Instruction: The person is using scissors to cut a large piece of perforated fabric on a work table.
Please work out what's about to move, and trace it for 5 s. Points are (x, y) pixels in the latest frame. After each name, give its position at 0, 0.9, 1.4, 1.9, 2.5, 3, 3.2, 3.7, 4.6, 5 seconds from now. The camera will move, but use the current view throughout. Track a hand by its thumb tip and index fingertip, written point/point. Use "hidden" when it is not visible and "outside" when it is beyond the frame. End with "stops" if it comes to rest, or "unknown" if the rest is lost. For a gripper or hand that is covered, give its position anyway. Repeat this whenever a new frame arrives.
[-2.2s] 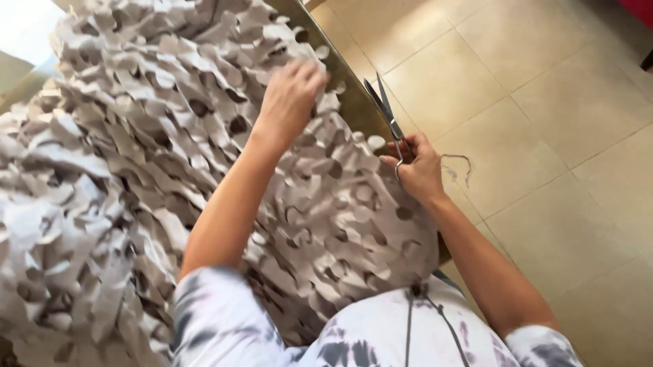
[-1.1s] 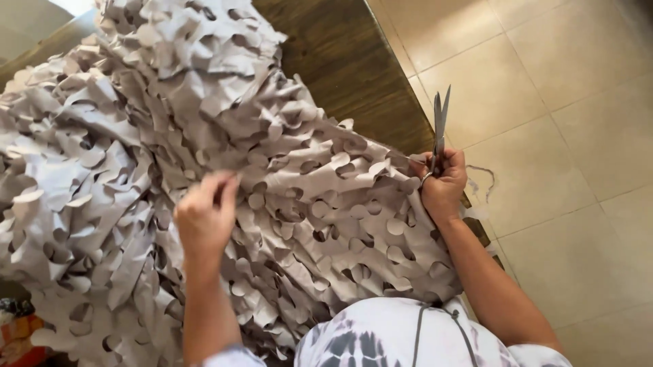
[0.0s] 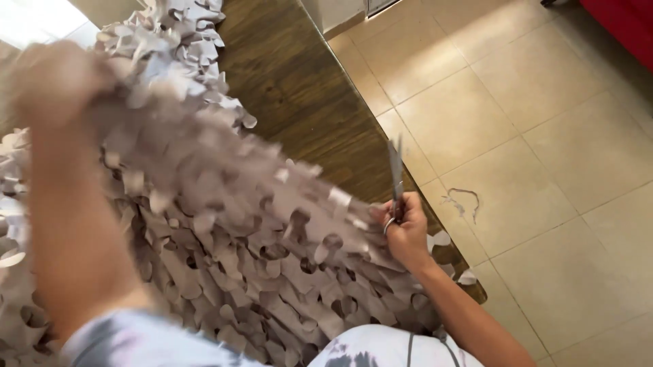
metal scissors: (397, 187) (449, 166) (359, 86) (379, 73) (477, 185) (500, 249) (493, 251) (489, 254) (538, 297) (489, 345)
large grey perforated fabric: (204, 199) (218, 182) (205, 179) (211, 176) (237, 211) (257, 280) (257, 301) (272, 313) (288, 270) (287, 265)
left hand: (122, 82)/(109, 82) (277, 172)/(250, 139) (312, 135)/(277, 111) (237, 164)/(228, 157) (408, 299)/(417, 244) (427, 341)/(411, 302) (418, 362)/(417, 326) (458, 358)/(451, 354) (459, 317)/(457, 288) (459, 345)/(457, 313)
right hand: (378, 209)/(392, 213) (420, 186)/(441, 188) (348, 115)/(365, 105) (363, 103)/(374, 96) (454, 207)/(470, 202) (473, 273)/(487, 267) (474, 282)/(494, 274) (478, 285)/(496, 275) (514, 321)/(519, 312) outside

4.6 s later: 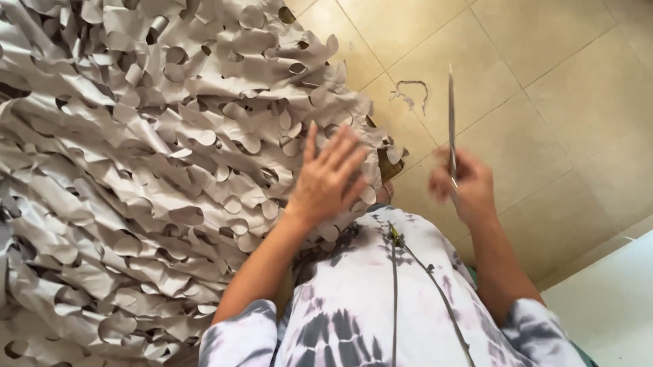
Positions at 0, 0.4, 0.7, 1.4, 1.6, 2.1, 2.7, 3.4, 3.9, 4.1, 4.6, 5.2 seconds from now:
metal scissors: (452, 143) (411, 202) (401, 199) (389, 173) (389, 174) (393, 182) (386, 167) (387, 169) (388, 176) (390, 185) (386, 178) (384, 179)
large grey perforated fabric: (168, 158) (175, 157) (172, 169) (160, 179) (159, 179) (160, 178) (153, 182) (157, 184) stops
left hand: (372, 176)/(368, 147) (379, 205)/(372, 174) (366, 193)/(369, 187) (363, 194)/(361, 193) (364, 195)/(361, 195) (362, 201)/(359, 201) (362, 203)/(360, 204) (364, 206)/(362, 207) (365, 213)/(362, 214) (366, 227)/(363, 225) (366, 234)/(363, 233) (367, 237)/(364, 236)
right hand: (429, 171)/(436, 163) (417, 243)/(413, 233) (402, 233)/(400, 228) (385, 199)/(388, 202) (385, 201)/(391, 204) (389, 212)/(396, 214) (380, 195)/(384, 197) (381, 197)/(386, 196) (382, 207)/(390, 209) (382, 215)/(389, 214) (379, 208)/(386, 209) (376, 208)/(382, 210)

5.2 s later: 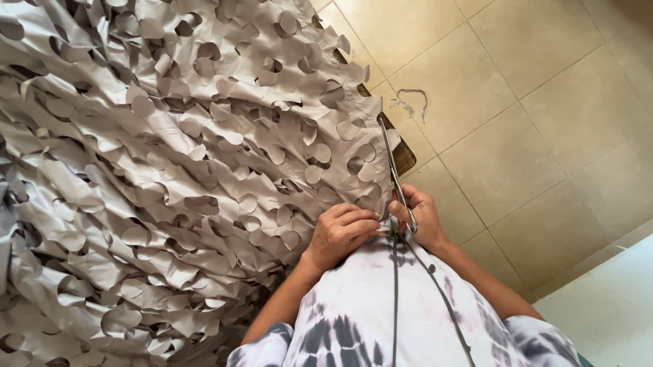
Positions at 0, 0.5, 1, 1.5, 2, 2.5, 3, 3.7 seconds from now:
metal scissors: (395, 173) (395, 179) (390, 172) (388, 176) (381, 170) (386, 179) (381, 183) (381, 176)
left hand: (381, 227)/(378, 227) (381, 230)/(377, 229) (376, 242)/(373, 241) (375, 244)/(370, 243) (369, 259)/(367, 259) (364, 261)/(362, 261) (362, 219)/(363, 189) (358, 198)/(364, 198)
right hand: (387, 201)/(391, 205) (387, 209)/(395, 211) (385, 199)/(389, 202) (383, 208)/(392, 209) (375, 201)/(383, 200) (380, 214)/(391, 212) (379, 215)/(379, 208) (375, 208)/(385, 206)

